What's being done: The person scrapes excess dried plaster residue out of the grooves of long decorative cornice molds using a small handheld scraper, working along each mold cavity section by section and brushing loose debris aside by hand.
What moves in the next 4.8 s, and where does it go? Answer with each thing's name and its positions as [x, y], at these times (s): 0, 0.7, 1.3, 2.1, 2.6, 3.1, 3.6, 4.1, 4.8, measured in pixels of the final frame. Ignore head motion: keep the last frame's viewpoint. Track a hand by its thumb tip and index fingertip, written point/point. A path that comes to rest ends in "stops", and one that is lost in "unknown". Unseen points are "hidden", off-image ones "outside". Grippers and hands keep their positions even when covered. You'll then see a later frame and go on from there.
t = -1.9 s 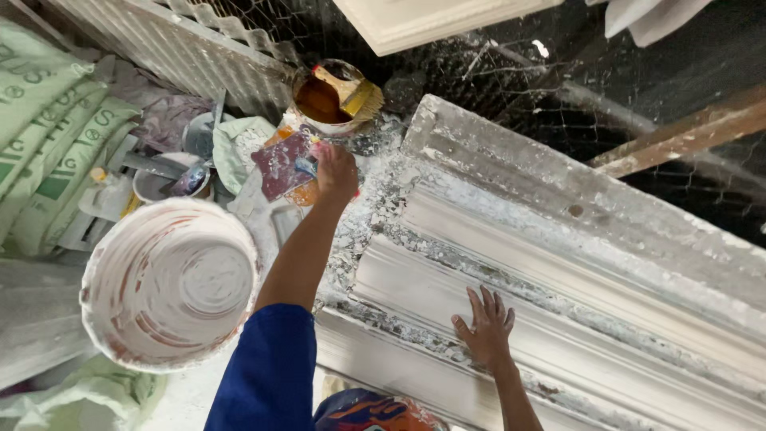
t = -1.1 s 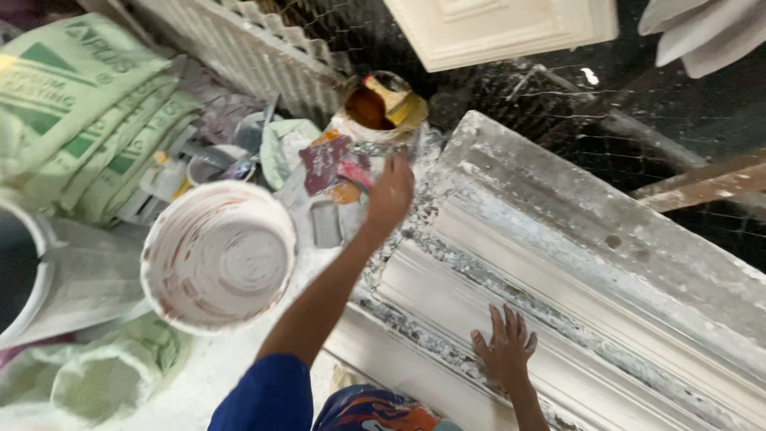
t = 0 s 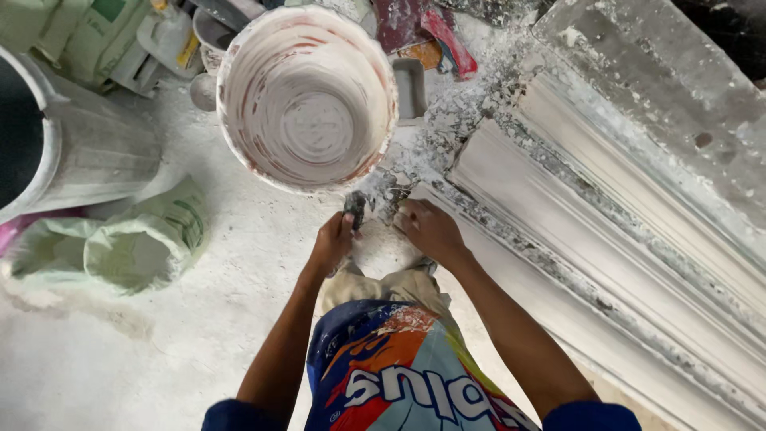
small knife-like scraper with dark handle: [353, 213] [314, 235] [315, 241] [378, 231] [384, 217] [390, 218] [396, 206] stops
left hand: [353, 218]/[354, 224] [316, 260]/[316, 226] [312, 267]/[312, 251] [380, 240]/[380, 232] [372, 232]/[380, 215] [379, 237]/[384, 220] [388, 220]/[390, 212] [391, 228]/[391, 219] [393, 220]/[393, 214]
right hand: [406, 218]/[405, 205] [422, 196]/[413, 202] [425, 203]/[434, 202] [434, 205]/[437, 212] [433, 208]/[436, 194] [429, 217]/[425, 199] stops

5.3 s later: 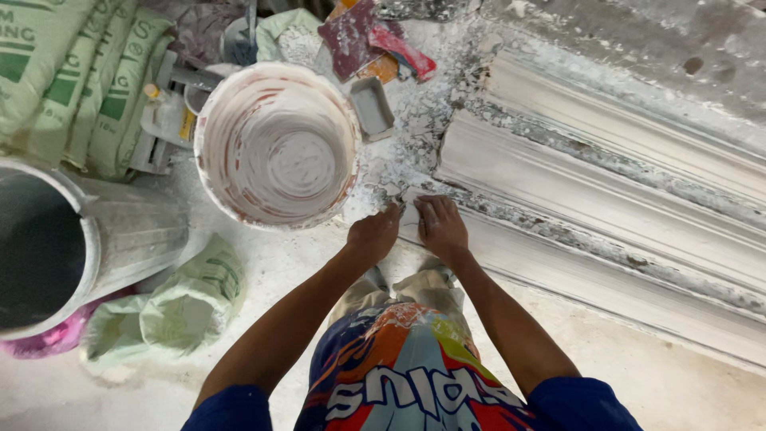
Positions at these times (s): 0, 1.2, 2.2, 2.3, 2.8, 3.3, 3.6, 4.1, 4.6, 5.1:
small knife-like scraper with dark handle: [394, 207] hidden [423, 182] [426, 179] [415, 180] [431, 182] [436, 179] [439, 177] [439, 172] [428, 165]
left hand: [395, 220]/[390, 213] [404, 207]/[403, 205] [429, 191]/[422, 183] [431, 189]/[426, 177] [417, 201]/[403, 184] [429, 196]/[426, 189] [431, 194]/[427, 188] [434, 193]/[431, 188] [435, 189]/[434, 183] [428, 179]/[425, 164]
right hand: [422, 218]/[417, 202] [423, 219]/[420, 206] [435, 182]/[449, 142] [436, 182]/[451, 143] [434, 151]/[437, 140] [433, 153]/[428, 144] [431, 157]/[435, 151] [450, 132]/[437, 145] [453, 130]/[429, 140] [440, 119]/[421, 128]

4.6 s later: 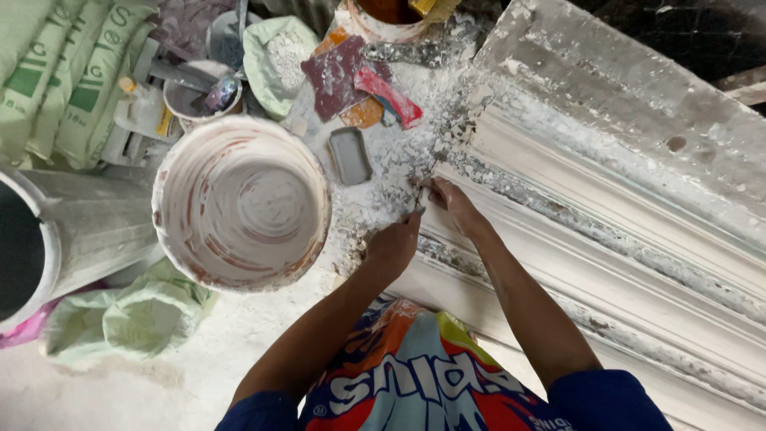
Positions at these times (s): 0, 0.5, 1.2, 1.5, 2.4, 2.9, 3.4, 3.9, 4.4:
small knife-like scraper with dark handle: [416, 212] [407, 201] [396, 218] [408, 208] [412, 195] [409, 205] [404, 207] stops
left hand: [410, 229]/[410, 221] [405, 217]/[404, 198] [390, 237]/[389, 218] [399, 224]/[399, 215] [409, 205]/[404, 205] [402, 215]/[400, 210] [414, 204]/[410, 203] [390, 228]/[389, 207] [392, 225]/[398, 203]
right hand: [434, 173]/[410, 178] [422, 163]/[402, 167] [424, 182]/[421, 188] [433, 191]/[444, 199] [435, 189]/[440, 185] [434, 189]/[438, 185] [433, 194]/[436, 189] [424, 200]/[429, 197] [428, 207]/[436, 214]

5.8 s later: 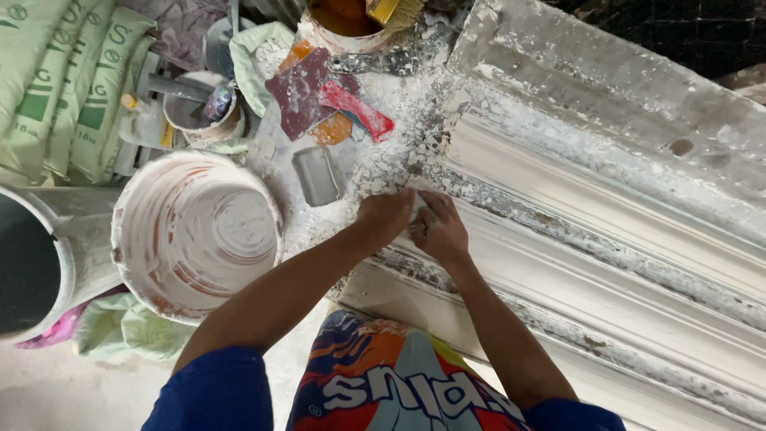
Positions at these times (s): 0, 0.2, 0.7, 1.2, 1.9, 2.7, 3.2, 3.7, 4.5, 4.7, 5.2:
small knife-like scraper with dark handle: hidden hidden [392, 190] [337, 257] [344, 306] [395, 265] [465, 243] [454, 276] [473, 209] [447, 204] [420, 199]
left hand: [405, 207]/[403, 201] [410, 189]/[406, 189] [393, 200]/[388, 185] [351, 273]/[326, 261] [357, 319]/[342, 316] [386, 274]/[403, 266] [403, 260]/[383, 237] [402, 268]/[387, 244] [477, 215]/[469, 209] [447, 196]/[446, 190] [421, 189]/[423, 190]
right hand: [419, 222]/[421, 217] [418, 223]/[420, 220] [425, 210]/[427, 208] [402, 177]/[403, 166] [406, 138]/[413, 133] [427, 288]/[412, 255] [468, 257]/[462, 232] [456, 292]/[448, 264] [484, 241]/[486, 207] [472, 229]/[467, 208] [429, 139]/[439, 133]

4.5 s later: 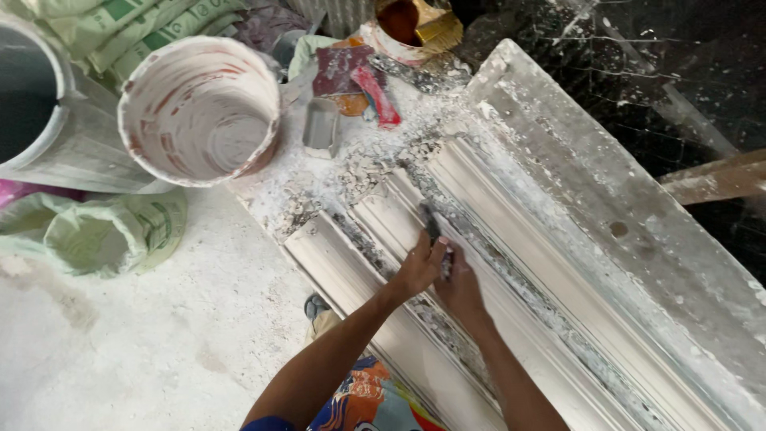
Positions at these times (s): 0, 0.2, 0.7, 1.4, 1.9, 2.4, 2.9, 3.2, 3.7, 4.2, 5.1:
small knife-like scraper with dark handle: [437, 239] [417, 226] [396, 210] [422, 188] [427, 185] [432, 181] hidden hidden hidden hidden [427, 178]
left hand: [439, 244]/[434, 242] [420, 216]/[421, 215] [401, 201]/[401, 205] [420, 196]/[419, 193] [426, 191]/[424, 193] [429, 186]/[427, 182] [441, 171]/[441, 168] [432, 185]/[437, 176] [445, 181]/[442, 175] [443, 182]/[438, 181] [427, 175]/[428, 174]
right hand: [436, 270]/[449, 242] [430, 251]/[432, 231] [423, 165]/[433, 167] [469, 166]/[480, 175] [462, 179]/[470, 182] [461, 180]/[461, 187] [453, 187]/[456, 185] [454, 187]/[456, 186] [454, 187]/[458, 190] [453, 184]/[455, 185] [458, 178]/[459, 173]

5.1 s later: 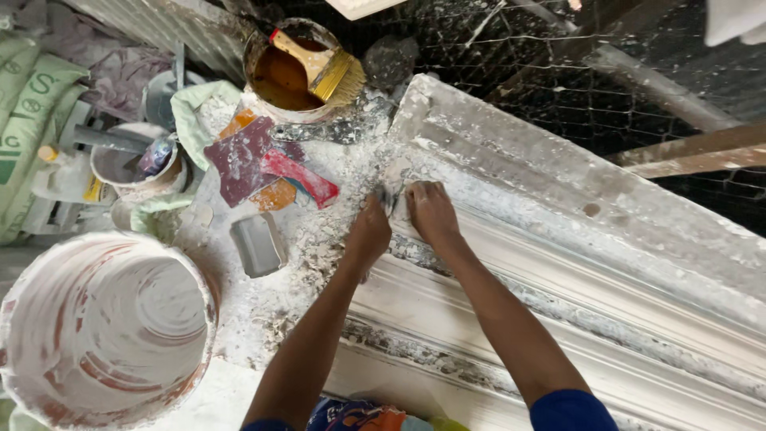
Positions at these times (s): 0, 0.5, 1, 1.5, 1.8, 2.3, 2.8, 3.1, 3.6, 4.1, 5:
small knife-like scraper with dark handle: [379, 210] [368, 231] [385, 217] [467, 234] [490, 235] [464, 222] [420, 204] [455, 202] [424, 211] [442, 211] [603, 272]
left hand: [379, 208]/[378, 203] [372, 230]/[368, 233] [384, 212]/[398, 209] [433, 237]/[435, 209] [456, 235]/[456, 225] [432, 226]/[432, 219] [391, 214]/[391, 202] [439, 223]/[415, 197] [415, 223]/[429, 209] [446, 222]/[457, 220] [612, 282]/[609, 275]
right hand: [410, 197]/[409, 191] [420, 171]/[423, 168] [440, 227]/[444, 227] [474, 248]/[469, 224] [501, 247]/[488, 223] [482, 233]/[466, 213] [440, 217]/[428, 199] [462, 231]/[471, 210] [573, 339]/[596, 324] [572, 338]/[584, 320] [554, 332]/[572, 315]

